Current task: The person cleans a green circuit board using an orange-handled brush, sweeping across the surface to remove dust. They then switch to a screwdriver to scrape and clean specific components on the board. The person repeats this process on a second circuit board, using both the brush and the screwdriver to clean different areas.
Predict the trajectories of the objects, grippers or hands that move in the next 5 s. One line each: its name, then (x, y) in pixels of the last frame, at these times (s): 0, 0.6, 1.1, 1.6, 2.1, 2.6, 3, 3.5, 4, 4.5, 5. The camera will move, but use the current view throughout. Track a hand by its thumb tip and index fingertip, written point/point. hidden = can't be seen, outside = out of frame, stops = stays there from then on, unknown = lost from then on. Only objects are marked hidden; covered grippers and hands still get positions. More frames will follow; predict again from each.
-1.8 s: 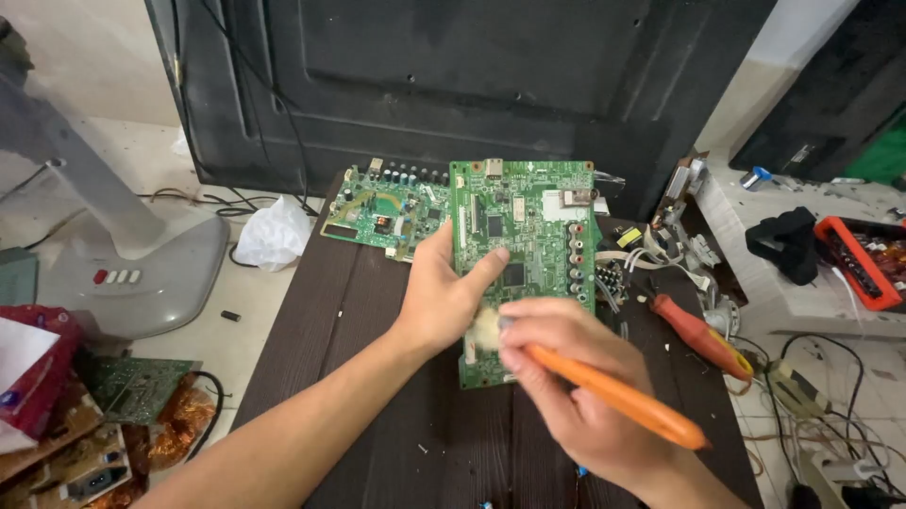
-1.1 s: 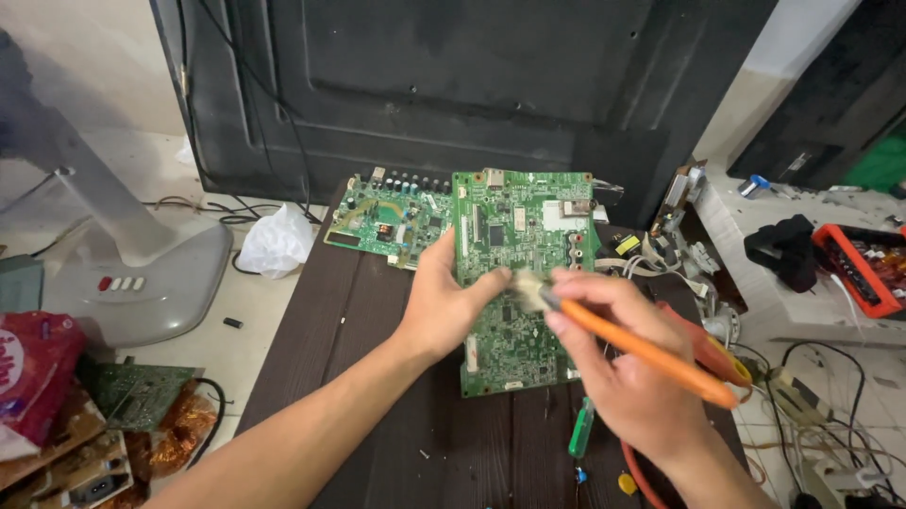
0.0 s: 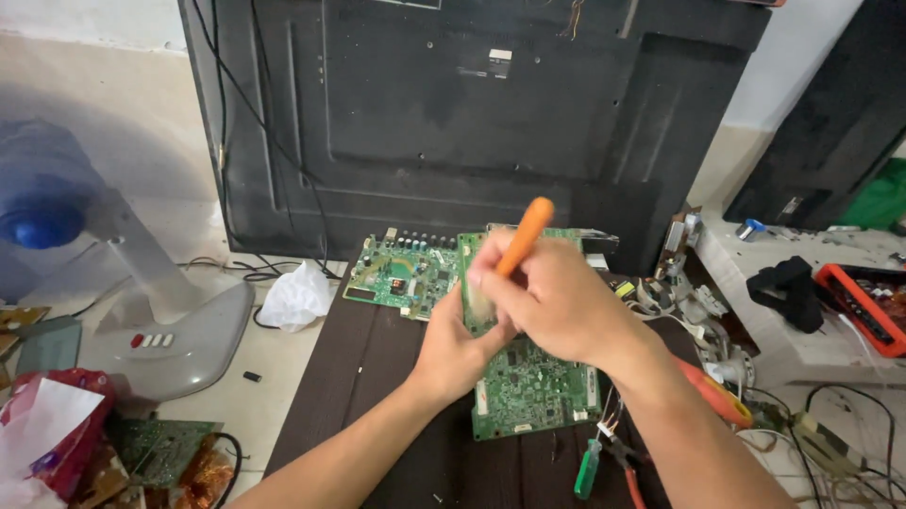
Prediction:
orange-handled brush: (510, 259) (562, 229) (591, 227) (618, 203) (608, 213) (614, 210) (595, 210) (619, 208) (587, 213) (571, 257) (564, 260)
right hand: (485, 274)/(482, 292) (520, 243)/(515, 256) (549, 235)/(549, 220) (572, 220)/(559, 212) (596, 216)/(574, 235) (573, 228)/(559, 238) (578, 208)/(573, 229) (581, 230)/(561, 233) (554, 230)/(545, 224) (541, 282)/(539, 296) (538, 274)/(533, 299)

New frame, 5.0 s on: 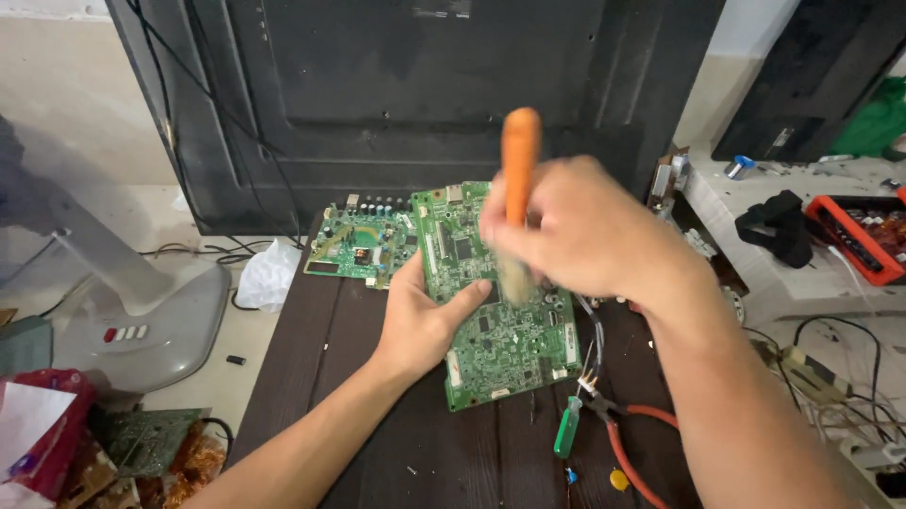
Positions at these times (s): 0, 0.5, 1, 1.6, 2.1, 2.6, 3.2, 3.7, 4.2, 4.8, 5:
orange-handled brush: (517, 205) (534, 279) (545, 288) (561, 281) (604, 262) (640, 268) (544, 327) (528, 358) (596, 390) (643, 307) (612, 303)
left hand: (488, 280)/(473, 251) (475, 274)/(470, 257) (468, 288)/(461, 274) (480, 282)/(470, 261) (478, 286)/(473, 263) (482, 277)/(469, 263) (490, 279)/(438, 295) (486, 280)/(470, 269) (488, 278)/(448, 290) (478, 272)/(474, 261) (476, 273)/(475, 263)
right hand: (489, 223)/(487, 251) (519, 294)/(518, 280) (523, 285)/(522, 284) (541, 267)/(537, 266) (569, 238)/(556, 240) (587, 234)/(579, 219) (496, 293)/(493, 280) (484, 307)/(487, 294) (546, 341)/(514, 313) (561, 297)/(547, 289) (545, 267)/(536, 250)

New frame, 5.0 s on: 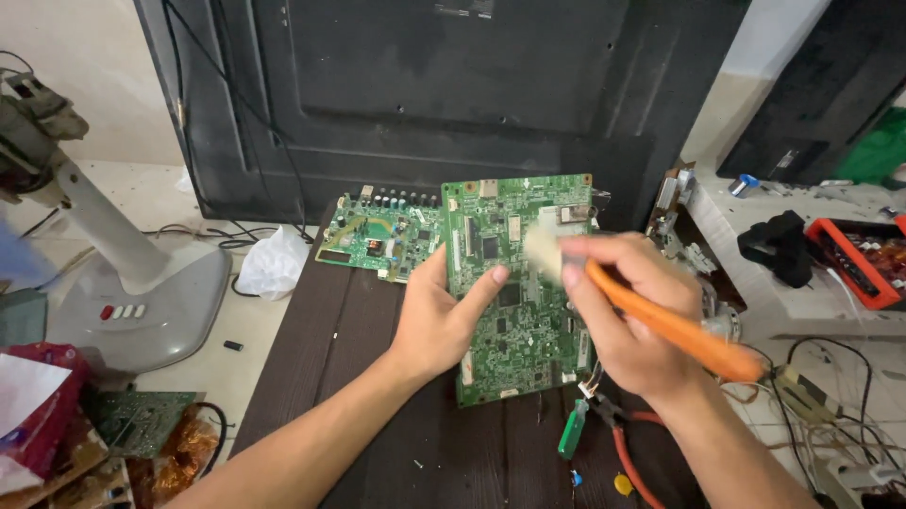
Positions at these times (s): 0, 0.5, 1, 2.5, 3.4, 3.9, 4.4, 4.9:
orange-handled brush: (637, 305) (637, 302) (613, 301) (623, 308) (612, 317) (610, 316) (610, 314) (593, 321)
left hand: (496, 269)/(495, 258) (495, 271)/(494, 263) (492, 265)/(492, 255) (500, 267)/(495, 267) (496, 266)/(492, 261) (489, 270)/(486, 264) (496, 265)/(491, 255) (476, 253)/(477, 281)
right hand: (569, 267)/(563, 248) (570, 272)/(552, 261) (561, 310)/(552, 315) (553, 275)/(542, 293) (555, 281)/(542, 280) (558, 285)/(537, 278) (553, 270)/(542, 255) (541, 290)/(532, 292)

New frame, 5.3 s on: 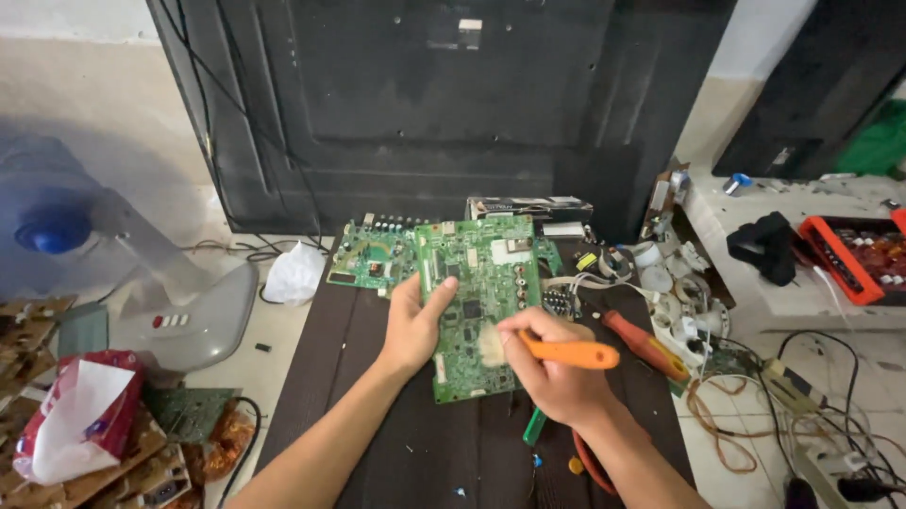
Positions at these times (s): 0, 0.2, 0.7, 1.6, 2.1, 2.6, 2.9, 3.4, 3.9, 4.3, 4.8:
orange-handled brush: (546, 351) (530, 359) (486, 406) (510, 386) (454, 263) (458, 233) (479, 215) (538, 217) (519, 316) (533, 351) (588, 324)
left hand: (453, 279)/(438, 305) (453, 278)/(441, 299) (453, 279)/(432, 304) (456, 282)/(453, 288) (471, 315)/(462, 286) (474, 311)/(465, 281) (467, 310)/(463, 278) (476, 311)/(470, 277) (474, 311)/(468, 282) (477, 311)/(459, 267) (473, 308)/(457, 266)
right hand: (504, 325)/(499, 327) (490, 347)/(484, 354) (443, 400)/(449, 409) (462, 377)/(456, 371) (433, 281)/(420, 273) (429, 237)/(407, 226) (481, 231)/(476, 221) (509, 236)/(492, 223) (482, 313)/(463, 308) (504, 349)/(480, 332) (550, 309)/(540, 287)

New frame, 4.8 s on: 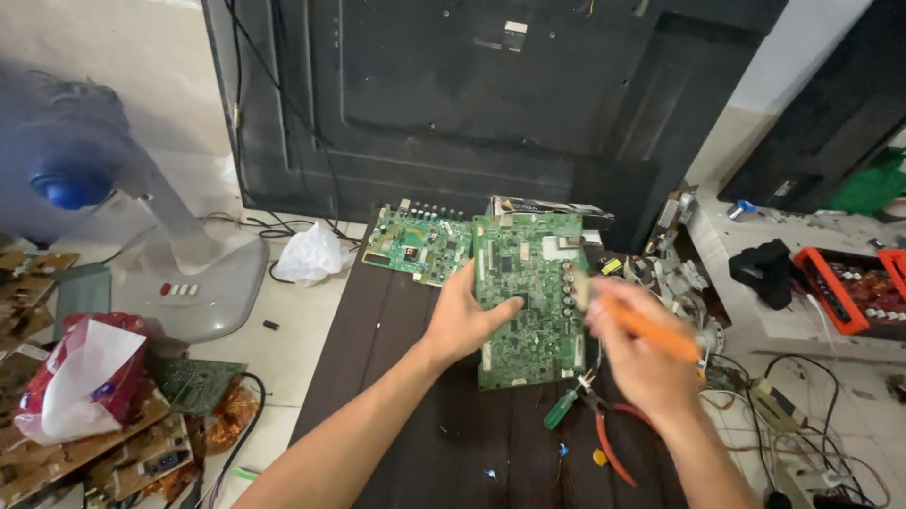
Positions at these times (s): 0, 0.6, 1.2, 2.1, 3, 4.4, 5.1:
large green circuit board: (529, 298) (528, 297) (511, 268) (423, 366) (407, 375) stops
orange-handled brush: (633, 321) (663, 328) (708, 371) (635, 375) (625, 375) (682, 393) (584, 382)
small green circuit board with capacitors: (420, 245) (420, 245) (420, 245) (420, 245) (424, 245) (510, 312) (510, 320)
left hand: (522, 297)/(503, 257) (516, 306)/(492, 271) (491, 269)/(479, 248) (474, 336)/(454, 278) (403, 224)/(372, 214) (500, 293)/(501, 313) (500, 295)/(501, 306)
right hand: (597, 304)/(586, 283) (625, 311)/(616, 292) (717, 353)/(703, 315) (607, 362)/(598, 341) (601, 370)/(590, 342) (658, 371)/(643, 346) (560, 371)/(545, 368)

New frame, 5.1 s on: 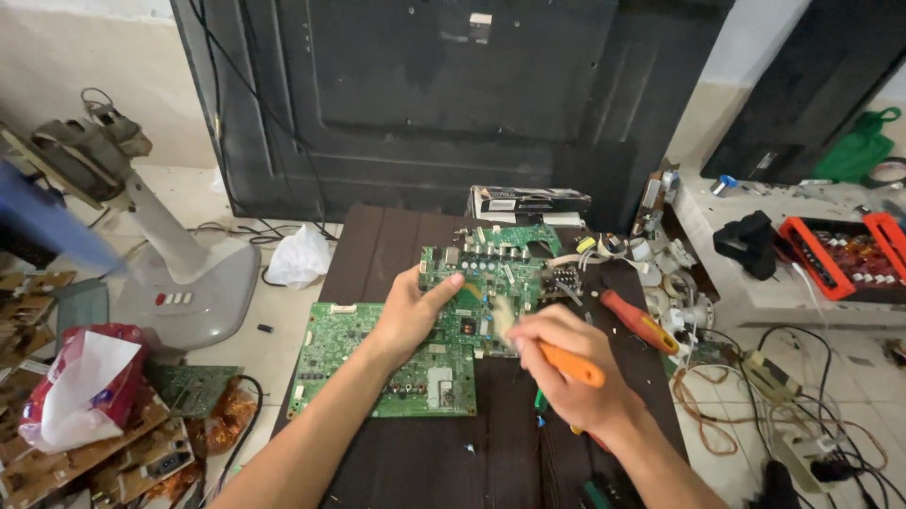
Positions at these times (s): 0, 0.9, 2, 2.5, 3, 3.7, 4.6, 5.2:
orange-handled brush: (546, 351) (547, 357) (560, 357) (557, 334) (546, 369) (541, 372) (522, 373) (550, 341)
left hand: (466, 275)/(469, 286) (466, 275)/(478, 287) (463, 277)/(464, 278) (468, 278)/(469, 289) (467, 278)/(472, 291) (465, 278)/(465, 281) (467, 278)/(474, 291) (465, 273)/(443, 262)
right hand: (523, 341)/(510, 340) (524, 349)/(524, 360) (531, 348)/(534, 365) (534, 323)/(534, 310) (519, 353)/(516, 365) (519, 352)/(515, 349) (495, 369)/(496, 364) (526, 330)/(529, 320)

